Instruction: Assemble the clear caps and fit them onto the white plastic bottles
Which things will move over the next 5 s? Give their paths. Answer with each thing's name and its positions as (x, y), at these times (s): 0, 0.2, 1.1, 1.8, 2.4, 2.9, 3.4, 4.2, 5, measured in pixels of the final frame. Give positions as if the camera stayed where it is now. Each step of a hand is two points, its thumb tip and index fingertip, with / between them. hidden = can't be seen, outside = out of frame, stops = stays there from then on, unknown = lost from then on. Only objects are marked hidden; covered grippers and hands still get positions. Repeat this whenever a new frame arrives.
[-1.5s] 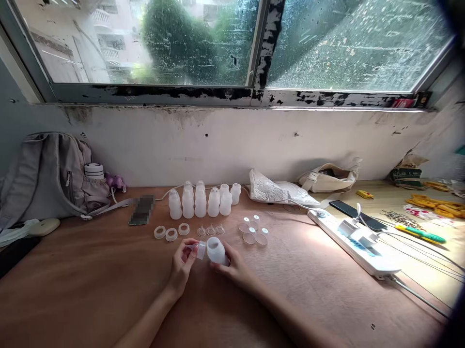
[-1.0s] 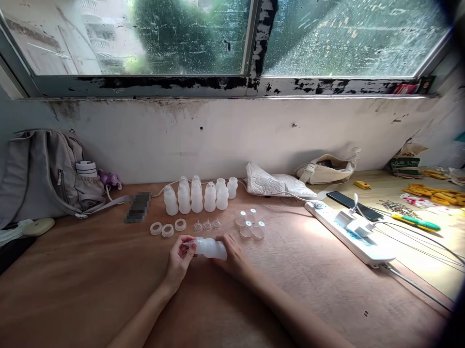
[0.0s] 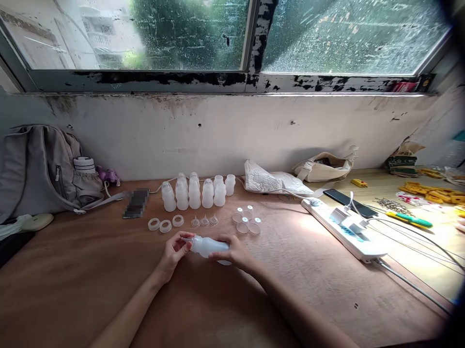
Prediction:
white plastic bottle: (214, 248) (214, 248) (209, 234) (209, 235) (212, 243) (210, 240) (207, 238) (211, 247) (212, 232)
white collar with clear nipple: (195, 244) (195, 242) (187, 238) (187, 238) (190, 243) (189, 241) (187, 240) (192, 246) (195, 224)
right hand: (210, 256)/(209, 247) (210, 255)/(209, 249) (218, 244)/(216, 224) (218, 247)/(216, 225) (222, 226)/(222, 249) (223, 227)/(217, 241) (216, 241)/(212, 231) (215, 242)/(216, 245) (217, 237)/(217, 232)

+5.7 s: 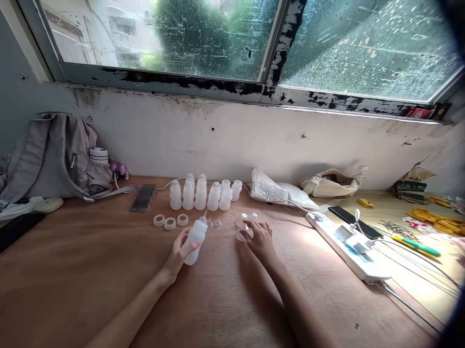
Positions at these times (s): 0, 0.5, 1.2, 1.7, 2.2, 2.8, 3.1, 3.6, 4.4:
white plastic bottle: (193, 246) (196, 248) (197, 254) (197, 257) (200, 265) (201, 255) (209, 232) (218, 173) (216, 182)
white collar with clear nipple: (201, 224) (214, 240) (216, 252) (217, 255) (221, 265) (220, 248) (228, 226) (225, 166) hidden
clear plastic cap: (242, 234) (230, 234) (224, 252) (225, 255) (229, 264) (227, 246) (236, 224) (230, 164) (216, 178)
left hand: (200, 240)/(198, 230) (203, 249)/(202, 239) (205, 259)/(205, 247) (205, 261)/(205, 251) (208, 271)/(207, 257) (208, 262)/(207, 245) (198, 246)/(191, 225) (187, 237)/(190, 226) (179, 232)/(182, 223)
right hand: (243, 228)/(242, 223) (235, 228)/(233, 231) (226, 236)/(219, 249) (229, 240)/(222, 253) (234, 251)/(224, 263) (227, 239)/(223, 240) (235, 221)/(233, 214) (226, 164)/(229, 157) (213, 179)/(216, 174)

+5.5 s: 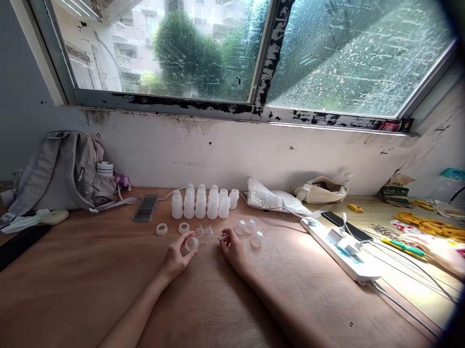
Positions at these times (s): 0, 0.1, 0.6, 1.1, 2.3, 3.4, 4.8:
white screw ring: (192, 244) (197, 248) (203, 254) (207, 254) (207, 254) (206, 256) (207, 260)
clear silicone nipple: (222, 237) (220, 242) (210, 253) (211, 254) (209, 256) stops
left hand: (196, 251)/(194, 235) (201, 256)/(201, 240) (208, 260)/(207, 247) (210, 263)/(210, 247) (206, 255)/(205, 253) (206, 257)/(208, 251) (206, 257)/(205, 258)
right hand: (222, 239)/(221, 233) (222, 244)/(220, 238) (213, 259)/(207, 247) (213, 252)/(214, 245) (209, 256)/(208, 254) (209, 255)/(208, 256) (209, 255)/(209, 259)

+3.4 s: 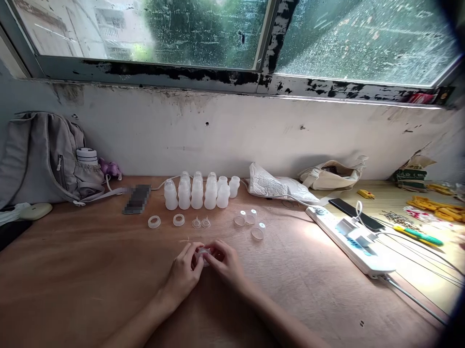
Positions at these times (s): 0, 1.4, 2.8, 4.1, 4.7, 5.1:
left hand: (201, 255)/(204, 247) (201, 255)/(200, 256) (203, 253)/(200, 257) (203, 252)/(202, 255) (202, 255)/(199, 258) (202, 255)/(199, 258)

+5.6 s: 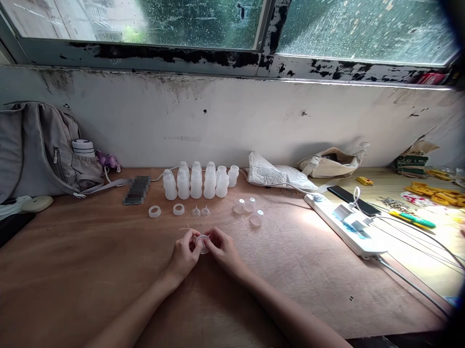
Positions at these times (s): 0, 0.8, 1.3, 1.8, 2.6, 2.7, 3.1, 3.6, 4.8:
white screw ring: (203, 244) (204, 243) (200, 241) (203, 240) (194, 236) (194, 235) (193, 232) (191, 225) (196, 230)
clear silicone nipple: (202, 242) (203, 242) (198, 243) (200, 243) (192, 231) (192, 230) (188, 236) hidden (188, 227)
white plastic bottle: (222, 186) (222, 186) (222, 186) (222, 186) (221, 186) (221, 185) (219, 206) (212, 232) (216, 237)
left hand: (202, 240)/(202, 240) (203, 240)/(202, 241) (199, 239)/(199, 236) (197, 235)/(201, 232) (194, 232)/(195, 228) (194, 231)/(195, 227) (190, 229)/(194, 225) (186, 223)/(188, 223) (192, 226)/(195, 222)
right hand: (205, 239)/(204, 240) (208, 240)/(205, 239) (207, 234)/(205, 231) (208, 232)/(208, 235) (219, 189)/(226, 183) (220, 189)/(226, 183) (218, 211)/(221, 203) (215, 242)/(213, 227) (220, 227)/(213, 235)

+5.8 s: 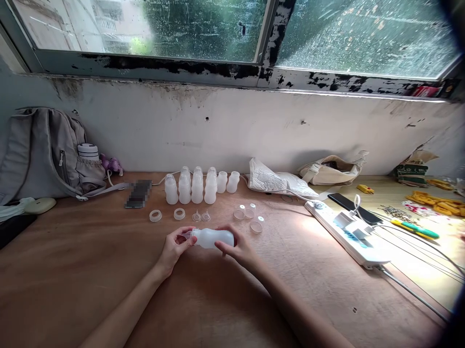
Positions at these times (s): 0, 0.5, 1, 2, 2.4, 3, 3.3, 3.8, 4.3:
white screw ring: (195, 237) (198, 238) (195, 240) (195, 239) (200, 243) (193, 259) (196, 248) (201, 229) (207, 211)
clear silicone nipple: (187, 236) (189, 237) (187, 239) (188, 238) (191, 244) hidden hidden hidden (200, 205)
white plastic bottle: (217, 239) (217, 241) (216, 240) (215, 238) (219, 240) (211, 261) (212, 249) (222, 233) (224, 226)
left hand: (196, 237)/(197, 229) (200, 243)/(198, 230) (197, 238)/(197, 235) (196, 238)/(197, 230) (202, 254)/(201, 236) (196, 261)/(199, 255) (193, 245)/(194, 247) (203, 229)/(205, 228) (202, 219)/(197, 208)
right hand: (217, 241)/(217, 235) (224, 229)/(220, 237) (217, 240)/(219, 236) (222, 239)/(218, 231) (224, 231)/(223, 237) (213, 274)/(207, 252) (213, 250)/(216, 242) (230, 224)/(228, 231) (227, 228)/(228, 220)

